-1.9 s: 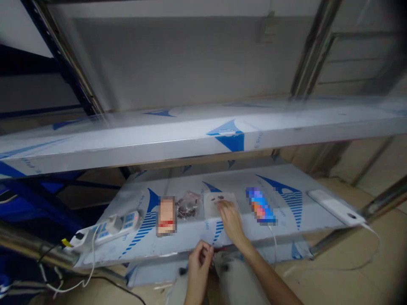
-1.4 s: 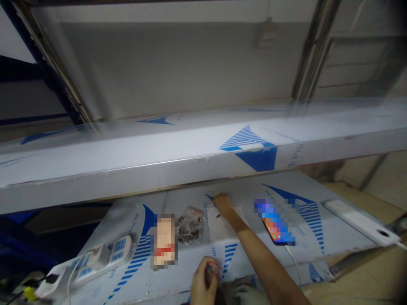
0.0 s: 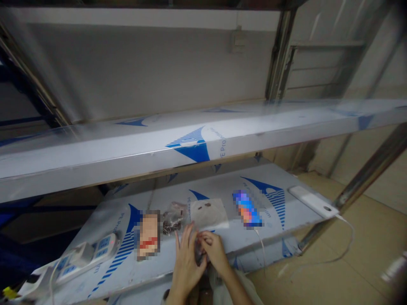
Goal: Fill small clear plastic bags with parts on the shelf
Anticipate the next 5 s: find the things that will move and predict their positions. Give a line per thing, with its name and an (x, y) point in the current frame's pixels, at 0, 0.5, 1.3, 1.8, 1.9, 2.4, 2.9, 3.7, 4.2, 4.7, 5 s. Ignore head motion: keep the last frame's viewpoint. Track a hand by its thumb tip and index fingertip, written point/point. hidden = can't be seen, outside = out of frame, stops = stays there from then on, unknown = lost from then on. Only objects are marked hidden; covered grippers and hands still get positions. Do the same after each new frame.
small clear zip bag: (198, 248) (197, 237) (190, 261) (190, 251) (192, 250) (196, 247) (203, 243) (196, 217) stops
small oval dark part: (207, 204) (207, 204) (207, 204) (207, 204) (207, 204) (207, 204) (207, 204) (203, 205) (199, 206) hidden hidden
left hand: (200, 252)/(200, 234) (188, 241)/(194, 222) (188, 261)/(188, 257) (188, 248)/(190, 244) (191, 248)/(193, 245) (193, 250)/(193, 249) (207, 250)/(206, 229) (198, 219)/(191, 209) stops
right hand: (198, 238)/(196, 239) (202, 233)/(200, 235) (194, 252)/(193, 254) (191, 244)/(189, 247) (192, 244)/(191, 245) (200, 237)/(200, 239) (206, 237)/(206, 237) (206, 206)/(205, 205) (197, 206)/(196, 205) (201, 209)/(200, 210) (196, 207)/(196, 207)

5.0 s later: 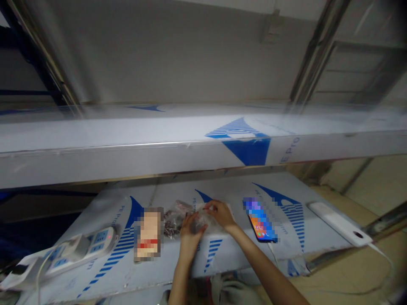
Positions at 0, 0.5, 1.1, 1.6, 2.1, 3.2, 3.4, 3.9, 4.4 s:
small clear zip bag: (202, 219) (203, 219) (205, 219) (205, 218) (201, 236) (197, 272) (201, 273) (202, 280) (196, 254)
left hand: (204, 225)/(199, 214) (205, 224)/(201, 214) (207, 225)/(202, 214) (206, 225)/(201, 213) (207, 242)/(199, 222) (190, 262)/(192, 264) (196, 264)/(196, 266) (202, 273)/(201, 275) (193, 256)/(193, 260)
right hand: (204, 211)/(204, 210) (218, 210)/(218, 209) (213, 209)/(212, 210) (212, 208)/(211, 208) (207, 237)/(206, 238) (204, 267)/(202, 268) (209, 268)/(206, 268) (205, 274)/(204, 273) (199, 239)/(197, 239)

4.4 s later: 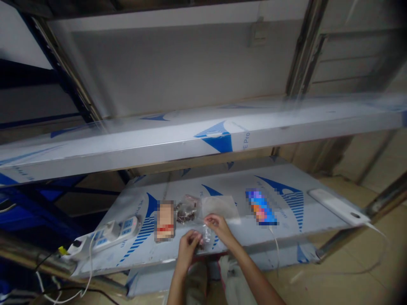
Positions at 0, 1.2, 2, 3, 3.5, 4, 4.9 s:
small clear zip bag: (203, 233) (191, 206) (191, 206) (190, 202) (190, 202) (202, 196) (214, 200)
left hand: (201, 234)/(202, 238) (222, 293)/(223, 277) (227, 295)/(227, 280) (214, 274)/(219, 268) (210, 266)/(216, 263) (202, 245)/(205, 240) unknown
right hand: (205, 220)/(204, 221) (221, 265)/(216, 270) (224, 263)/(217, 268) (198, 199)/(200, 201) (195, 205)/(197, 206) (208, 194)/(205, 196) (218, 202)/(216, 193)

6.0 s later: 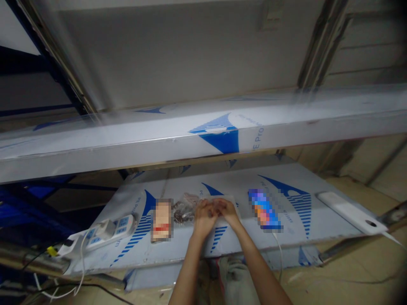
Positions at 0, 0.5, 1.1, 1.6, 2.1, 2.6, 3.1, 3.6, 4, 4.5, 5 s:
small clear zip bag: (214, 207) (211, 197) (218, 199) (220, 202) (216, 206) (221, 205) (221, 219) (226, 220) (224, 219) (218, 219) (200, 217)
left hand: (212, 211)/(214, 213) (207, 198)/(205, 193) (215, 197)/(214, 189) (216, 205)/(216, 204) (216, 204)/(216, 205) (217, 207)/(218, 206) (216, 220)/(213, 219) (221, 220)/(220, 219) (220, 219)/(218, 219) (217, 220)/(215, 219) (200, 217)/(197, 217)
right hand: (217, 204)/(213, 201) (219, 197)/(214, 194) (227, 202)/(226, 201) (230, 200)/(228, 197) (245, 253)/(237, 235) (229, 204)/(227, 204) (228, 220)/(227, 218) (233, 220)/(232, 217) (231, 219)/(231, 217) (221, 221)/(221, 218) (203, 216)/(203, 216)

